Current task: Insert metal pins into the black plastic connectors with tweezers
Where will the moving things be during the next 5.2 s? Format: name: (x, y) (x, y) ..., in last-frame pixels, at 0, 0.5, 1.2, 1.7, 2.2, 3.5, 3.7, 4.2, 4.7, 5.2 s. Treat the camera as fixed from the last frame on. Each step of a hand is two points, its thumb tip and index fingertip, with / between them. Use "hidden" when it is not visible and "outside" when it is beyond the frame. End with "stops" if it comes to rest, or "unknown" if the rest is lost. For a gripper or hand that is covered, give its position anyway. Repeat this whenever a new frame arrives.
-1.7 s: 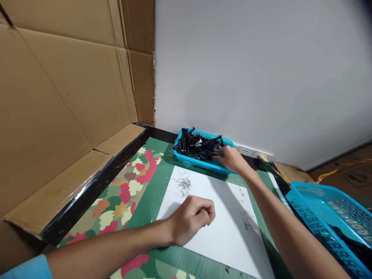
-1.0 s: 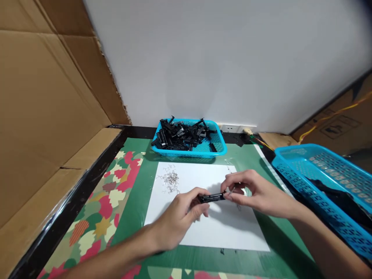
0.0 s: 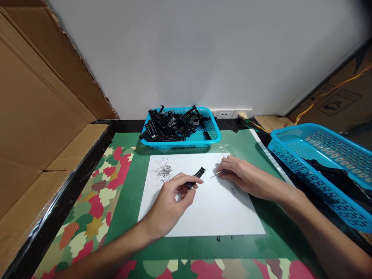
metal tweezers: (223, 172) (228, 169) (225, 173) (216, 183) (215, 185) (216, 195) (213, 208) (212, 207) (211, 204) (211, 204)
left hand: (197, 189)/(203, 183) (194, 187)/(200, 180) (194, 187)/(200, 179) (199, 189)/(201, 189) (197, 189)/(200, 190) (201, 191)/(195, 168) (205, 197)/(199, 171) (203, 195)/(202, 178) (200, 194)/(201, 179) (200, 194)/(201, 180)
right hand: (220, 173)/(217, 177) (221, 172)/(216, 174) (218, 173)/(216, 177) (200, 186)/(199, 189) (198, 184)/(198, 184) (211, 191)/(204, 191) (212, 199)/(198, 198) (211, 198)/(199, 197) (212, 194)/(198, 192) (209, 191)/(198, 191)

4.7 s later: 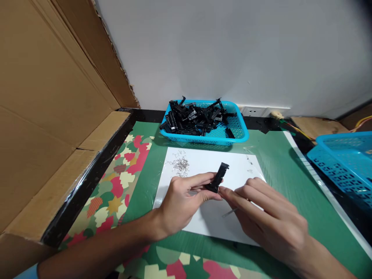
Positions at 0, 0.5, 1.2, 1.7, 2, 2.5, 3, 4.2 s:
metal tweezers: (234, 210) (233, 209) (233, 212) (239, 194) (237, 196) (234, 186) (232, 177) (230, 184)
black plastic connector: (218, 178) (216, 177) (216, 177) (220, 187) (220, 186) (219, 188) (214, 192) (214, 195)
left hand: (221, 196)/(223, 181) (221, 196)/(223, 181) (219, 193)/(221, 178) (216, 182)/(225, 188) (221, 189)/(223, 180) (215, 193)/(216, 187) (213, 195)/(215, 196) (214, 197)/(217, 197)
right hand: (234, 199)/(220, 194) (230, 194)/(218, 193) (229, 194)/(216, 195) (234, 187)/(221, 183) (235, 186)/(225, 188) (235, 187)/(220, 181) (221, 184)/(222, 191) (221, 188)/(219, 194)

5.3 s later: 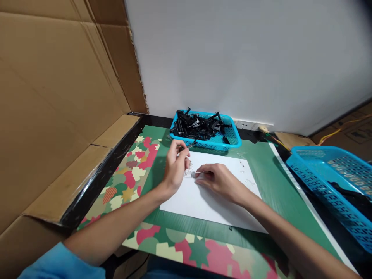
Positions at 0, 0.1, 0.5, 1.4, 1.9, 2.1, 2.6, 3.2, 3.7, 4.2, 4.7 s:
metal tweezers: (202, 173) (201, 173) (200, 171) (229, 174) (230, 174) (232, 177) (236, 171) (231, 175) (229, 180) (232, 170) (236, 160)
black plastic connector: (188, 146) (189, 148) (190, 147) (207, 163) (210, 165) (212, 167) (215, 178) (217, 181) stops
left hand: (190, 147)/(186, 148) (193, 150)/(189, 150) (193, 150)/(190, 150) (215, 168)/(217, 174) (216, 174)/(217, 181) (218, 176)/(219, 183) (221, 187)/(218, 179) (225, 194)/(217, 188) (224, 194)/(218, 190) (222, 195)/(219, 190) (226, 197)/(221, 193)
right hand: (199, 178)/(197, 176) (197, 178)/(195, 178) (194, 177)/(194, 177) (220, 172)/(217, 173) (218, 172)/(217, 176) (219, 174)/(221, 180) (225, 168)/(229, 177) (220, 170)/(223, 178) (224, 176)/(222, 179) unknown

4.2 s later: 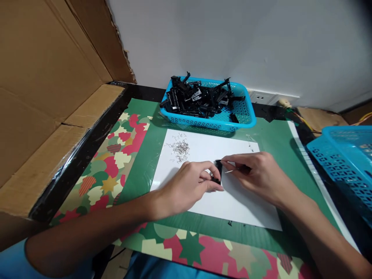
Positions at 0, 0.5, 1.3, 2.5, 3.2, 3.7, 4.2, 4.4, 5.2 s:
metal tweezers: (239, 157) (246, 144) (237, 151) outside (324, 124) (254, 88) (264, 123) (253, 147) (276, 143)
black plastic connector: hidden hidden hidden hidden (216, 104) (230, 90) (236, 114) (217, 143) (219, 171)
black plastic connector: hidden hidden hidden hidden hidden (230, 106) (232, 131) (223, 161) (229, 160)
left hand: (223, 188)/(219, 182) (228, 192)/(222, 186) (223, 189)/(219, 188) (214, 165)/(220, 173) (208, 173)/(216, 179) (206, 164)/(216, 166) (215, 156)/(209, 137) (220, 165)/(215, 145) (233, 175)/(219, 154)

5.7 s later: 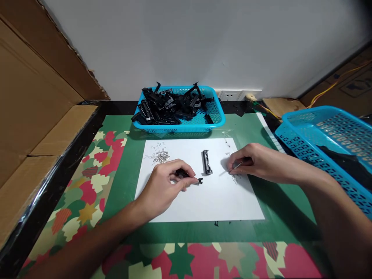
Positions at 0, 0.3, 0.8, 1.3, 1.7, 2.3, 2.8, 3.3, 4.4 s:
metal tweezers: (235, 167) (229, 164) (232, 164) (242, 154) (233, 149) (232, 160) (232, 183) (232, 182) (234, 176)
black plastic connector: (189, 176) (190, 174) (190, 174) (189, 173) (185, 163) (191, 156) (191, 159) (196, 163) (190, 159)
left hand: (198, 179)/(194, 179) (195, 178)/(199, 176) (194, 177)/(200, 173) (193, 176)/(198, 168) (186, 167)/(187, 150) (191, 173)/(195, 157) (194, 177)/(187, 150) (197, 182)/(192, 153) (196, 175)/(188, 151)
right hand: (228, 171)/(232, 174) (225, 165)/(229, 171) (229, 167)/(228, 165) (225, 164)/(229, 165) (208, 156)/(210, 160) (204, 160)/(205, 164) (206, 173)/(203, 174) (206, 175)/(203, 176) (207, 168)/(208, 166)

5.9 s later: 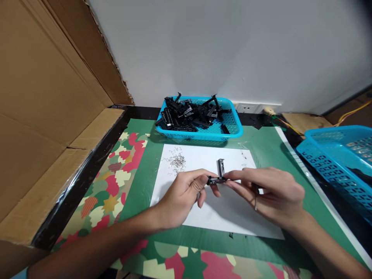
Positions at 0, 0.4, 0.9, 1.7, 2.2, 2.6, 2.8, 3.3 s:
metal tweezers: (256, 198) (255, 200) (238, 167) (229, 175) (229, 177) (230, 176) (228, 178) (248, 164)
black plastic connector: (220, 180) (221, 173) (224, 195) (220, 190) (220, 191) (220, 192) (219, 193) (223, 188)
left hand: (210, 174)/(224, 182) (217, 183)/(216, 166) (220, 198)/(219, 189) (210, 193)/(214, 188) (212, 195)/(212, 193) (212, 196)/(214, 194) (212, 198)/(216, 196) (215, 196)/(215, 191)
right hand: (230, 180)/(227, 180) (231, 177)/(229, 180) (247, 170)/(234, 170) (219, 180)/(224, 187) (219, 180)/(223, 188) (218, 180)/(224, 191) (217, 183)/(223, 195) (232, 172)/(234, 179)

